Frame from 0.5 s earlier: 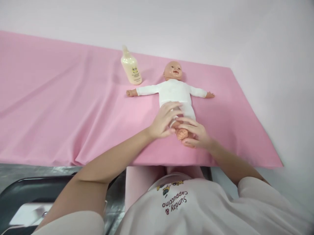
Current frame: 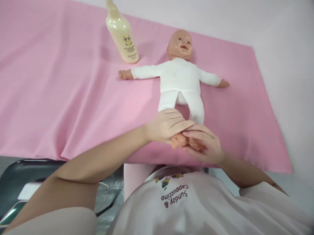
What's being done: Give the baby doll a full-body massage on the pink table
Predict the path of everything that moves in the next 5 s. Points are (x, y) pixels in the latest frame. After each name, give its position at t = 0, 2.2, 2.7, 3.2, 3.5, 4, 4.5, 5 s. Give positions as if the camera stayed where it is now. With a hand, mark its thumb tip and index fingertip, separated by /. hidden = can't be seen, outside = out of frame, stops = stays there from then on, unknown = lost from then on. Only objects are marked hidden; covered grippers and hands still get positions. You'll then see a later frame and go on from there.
left hand: (189, 141)/(193, 126) (192, 143)/(187, 130) (194, 140)/(187, 130) (189, 142)/(185, 133) (188, 145)/(183, 134) (185, 142)/(181, 137) (189, 141)/(180, 138) (182, 140)/(178, 141)

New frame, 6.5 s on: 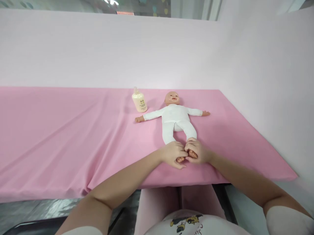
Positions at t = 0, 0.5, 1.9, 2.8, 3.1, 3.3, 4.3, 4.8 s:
left hand: (186, 168)/(183, 160) (182, 160)/(180, 154) (187, 162)/(180, 157) (186, 160)/(182, 159) (186, 170)/(180, 156) (185, 170)/(182, 157) (186, 158)/(189, 156) (186, 153)/(186, 154)
right hand: (185, 158)/(187, 154) (184, 155)/(184, 147) (187, 158)/(191, 155) (187, 165)/(188, 159) (188, 158)/(189, 157) (188, 155)/(190, 157) unknown

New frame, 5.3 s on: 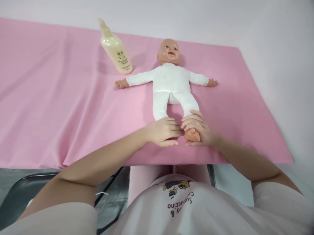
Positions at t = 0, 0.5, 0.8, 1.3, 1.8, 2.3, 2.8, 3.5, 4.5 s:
left hand: (180, 145)/(182, 138) (180, 144)/(184, 138) (180, 139)/(178, 135) (181, 137)/(179, 134) (180, 138)/(181, 135) (180, 138)/(179, 137) (180, 139)/(177, 137) (181, 136)/(175, 135) (176, 159)/(179, 142)
right hand: (183, 145)/(184, 132) (181, 139)/(180, 120) (183, 124)/(181, 114) (179, 136)/(181, 129) (182, 144)/(183, 133) (183, 140)/(186, 138) (182, 137)/(188, 137) (184, 138)/(186, 137) (191, 139)/(189, 141)

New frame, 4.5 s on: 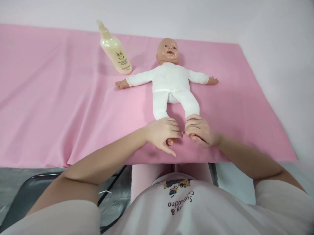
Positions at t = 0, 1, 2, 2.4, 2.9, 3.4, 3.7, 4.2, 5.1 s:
left hand: (177, 158)/(180, 141) (179, 142)/(177, 142) (182, 149)/(184, 125) (181, 139)/(185, 126) (178, 133)/(175, 128) (181, 144)/(178, 133) (181, 141)/(178, 136) (179, 148)/(178, 133) (181, 146)/(185, 123)
right hand: (191, 137)/(189, 140) (188, 136)/(182, 139) (182, 140)/(174, 141) (184, 140)/(177, 141) (185, 139)/(179, 141) (185, 138)/(179, 140) (185, 138)/(179, 141) (181, 142)/(179, 141) (182, 140)/(176, 138)

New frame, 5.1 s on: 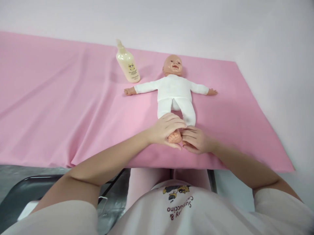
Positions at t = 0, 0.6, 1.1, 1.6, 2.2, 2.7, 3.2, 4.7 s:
left hand: (181, 151)/(186, 128) (181, 140)/(185, 132) (183, 144)/(178, 135) (184, 141)/(184, 134) (184, 146)/(192, 131) (181, 137)/(190, 127) (180, 139)/(191, 128) (177, 146)/(187, 147)
right hand: (183, 145)/(177, 143) (183, 143)/(183, 142) (183, 142)/(180, 140) (183, 142)/(183, 144) (180, 145)/(177, 145) (183, 140)/(183, 143) (184, 141)/(181, 143) (183, 145)/(182, 147)

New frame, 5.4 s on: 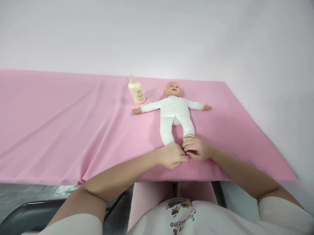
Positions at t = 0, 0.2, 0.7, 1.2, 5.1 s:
left hand: (183, 161)/(186, 164) (183, 163)/(186, 167) (186, 162)/(182, 170) (163, 114)/(169, 116) unknown
right hand: (186, 153)/(186, 156) (186, 149)/(184, 153) (187, 140)/(180, 136) (183, 140)/(186, 119) (185, 131)/(184, 129)

